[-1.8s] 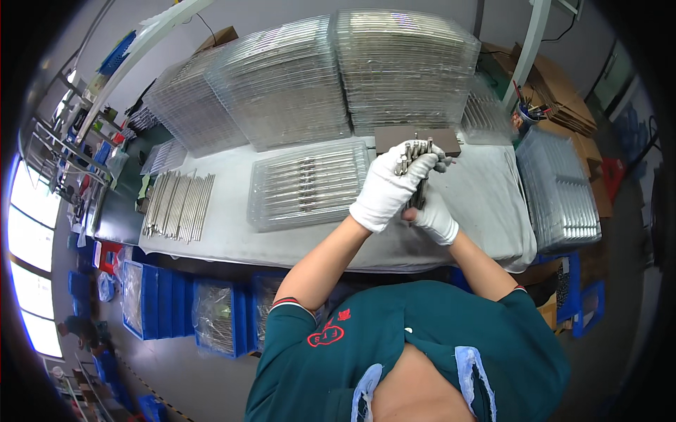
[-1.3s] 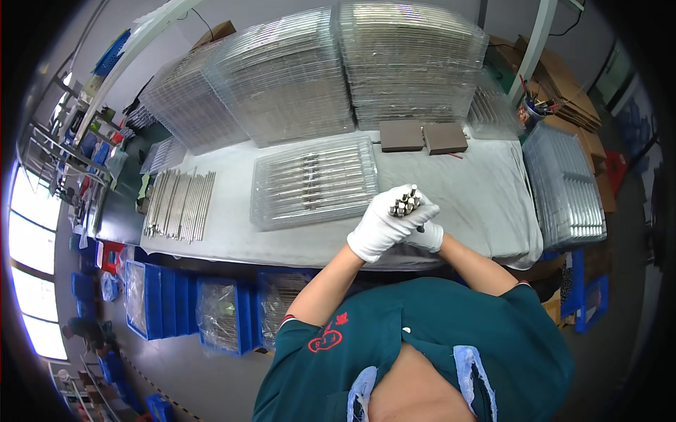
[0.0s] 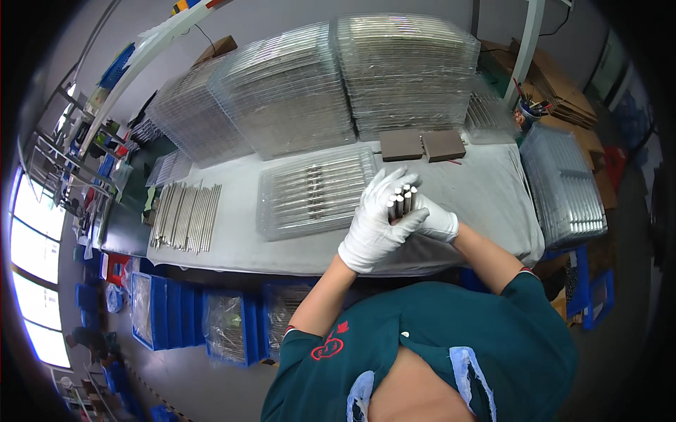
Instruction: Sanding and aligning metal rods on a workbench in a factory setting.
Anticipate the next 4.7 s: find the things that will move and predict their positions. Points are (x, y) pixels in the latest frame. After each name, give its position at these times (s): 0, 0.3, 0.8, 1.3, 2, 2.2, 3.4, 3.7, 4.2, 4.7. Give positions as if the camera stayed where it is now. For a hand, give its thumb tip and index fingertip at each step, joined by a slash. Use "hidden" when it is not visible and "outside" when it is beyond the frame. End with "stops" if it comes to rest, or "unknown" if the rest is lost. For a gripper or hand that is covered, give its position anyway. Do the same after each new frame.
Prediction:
bundle of metal rods: (401, 204) (405, 217) (406, 213) (455, 258) (418, 226) (399, 219) (350, 236) stops
left hand: (423, 216)/(415, 176) (430, 221)/(425, 217) (435, 215)/(428, 212) (438, 252)/(438, 244) (441, 230)/(442, 218) (424, 222)/(426, 218) (328, 218)/(347, 211) (329, 219)/(347, 212) (330, 218)/(349, 211) (329, 215)/(344, 218)
right hand: (388, 226)/(379, 209) (394, 245)/(383, 218) (413, 232)/(401, 205) (452, 228)/(428, 269) (412, 247)/(398, 228) (404, 249)/(397, 234) (352, 199)/(357, 186) (348, 195)/(340, 182) (346, 189)/(339, 180) (342, 191)/(341, 179)

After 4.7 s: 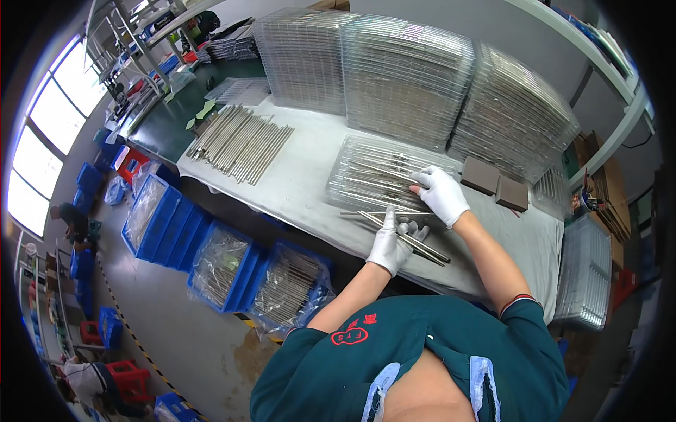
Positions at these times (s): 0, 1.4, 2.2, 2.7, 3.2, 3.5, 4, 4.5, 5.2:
bundle of metal rods: (406, 236) (393, 220) (396, 215) (395, 164) (392, 178) (393, 179) hidden hidden hidden
left hand: (390, 206)/(403, 215) (391, 202)/(405, 198) (389, 193)/(406, 206) (411, 220)/(417, 218) (415, 224)/(418, 219) (413, 225)/(417, 221) (392, 222)/(398, 219) (360, 282)/(361, 279) (368, 247)/(370, 244)
right hand: (413, 190)/(415, 179) (430, 239)/(430, 233) (427, 240)/(422, 252) (422, 176)/(432, 179) (424, 168)/(426, 160) (435, 165)/(436, 150) (500, 239)/(501, 230) (486, 253)/(484, 250) (501, 232)/(510, 217)

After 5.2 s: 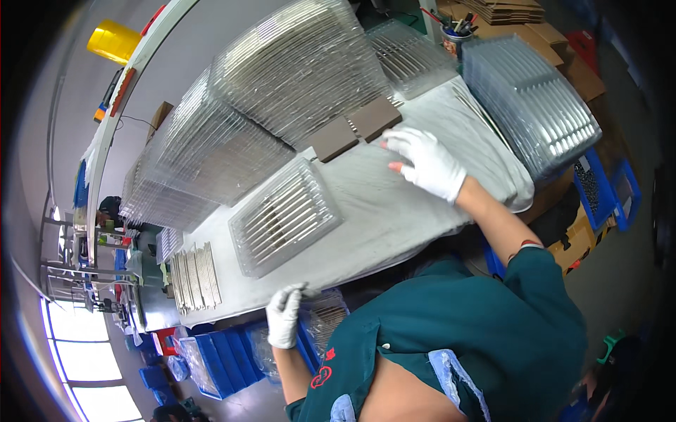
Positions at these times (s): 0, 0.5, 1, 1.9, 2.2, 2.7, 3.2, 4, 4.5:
tall stack of clear rod trays: (301, 72) (301, 72) (297, 64) (294, 85) (293, 92) (294, 83) (292, 73) (283, 61) (284, 56)
left hand: (299, 290)/(303, 284) (292, 176)/(294, 162) (255, 41)/(248, 21) (255, 48)/(255, 57) (258, 50)/(259, 56) (258, 45)/(259, 52) (263, 32)/(263, 42) (259, 23)/(257, 31) (265, 17)/(262, 26)
right hand: (393, 167)/(389, 143) (374, 153)/(365, 127) (340, 105)/(363, 126) (317, 108)/(358, 134) (318, 118)/(345, 146) (319, 98)/(353, 126) (313, 84)/(344, 118) (302, 60)/(329, 92) (306, 53)/(333, 83)

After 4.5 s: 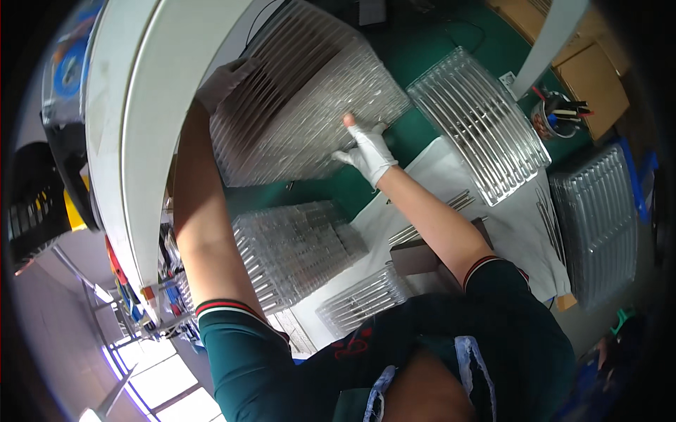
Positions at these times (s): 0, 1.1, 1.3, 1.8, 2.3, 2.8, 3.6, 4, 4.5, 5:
tall stack of clear rod trays: (306, 105) (335, 128) (337, 133) (332, 133) (337, 122) (313, 127) stops
left hand: (259, 61)/(255, 63) (260, 70)/(265, 93) (263, 73)/(266, 98) (266, 83)/(272, 94) (269, 100)/(251, 88) (302, 158)/(247, 125) (436, 278)/(425, 247) (445, 268)/(432, 230) (466, 149)/(439, 123) (473, 149)/(443, 122)
right hand: (346, 115)/(378, 127) (330, 32)/(325, 48) (344, 33)/(338, 49) (343, 40)/(338, 59) (341, 21)/(337, 43) (448, 136)/(455, 96) (520, 230)/(527, 218) (526, 222)/(533, 221) (504, 168)/(498, 187) (509, 166)/(505, 184)

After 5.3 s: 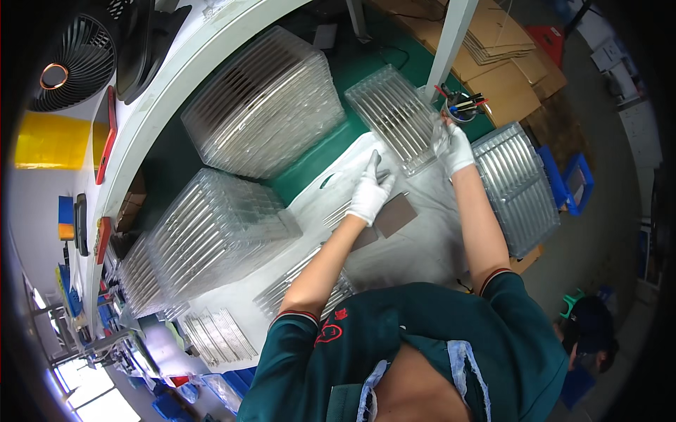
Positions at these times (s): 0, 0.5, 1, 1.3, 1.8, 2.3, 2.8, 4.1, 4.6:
short stack of clear rod trays: (285, 289) (285, 289) (285, 289) (302, 294) (307, 297) (310, 305) (338, 278) (333, 168) (327, 171)
left hand: (394, 178)/(371, 151) (339, 259)/(317, 235) (278, 312)/(261, 310) (277, 310)/(278, 307) (276, 310)/(286, 307) (293, 330)/(294, 321) (319, 313)/(312, 293) (342, 223)/(337, 214) (369, 215)/(360, 206)
right hand: (451, 118)/(442, 117) (454, 109)/(446, 104) (357, 263)/(364, 256) (351, 280)/(356, 270) (366, 292)/(373, 301) (347, 299)/(337, 296) (396, 287)/(381, 267) (370, 163)/(359, 162) (381, 174)/(373, 172)

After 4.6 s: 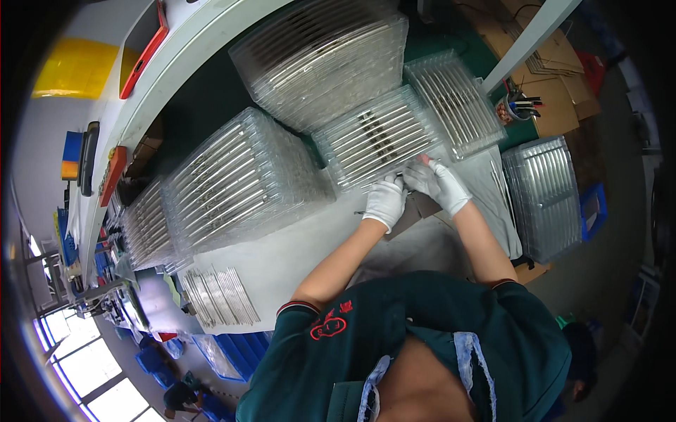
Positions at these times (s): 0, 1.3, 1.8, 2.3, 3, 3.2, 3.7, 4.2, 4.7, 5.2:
left hand: (407, 193)/(399, 181) (369, 180)/(332, 166) (369, 194)/(336, 177) (366, 265)/(358, 250) (329, 284)/(317, 278) (361, 304)/(357, 300) (374, 300)/(371, 296) (372, 305)/(371, 302) (377, 306)/(375, 301) (349, 308)/(350, 304)
right hand: (429, 153)/(420, 150) (423, 127)/(435, 131) (430, 137)/(441, 126) (381, 231)/(376, 219) (382, 308)/(376, 299) (427, 267)/(425, 256) (455, 240)/(449, 226) (463, 243)/(455, 232) (381, 312)/(362, 310) (363, 306)/(346, 304)

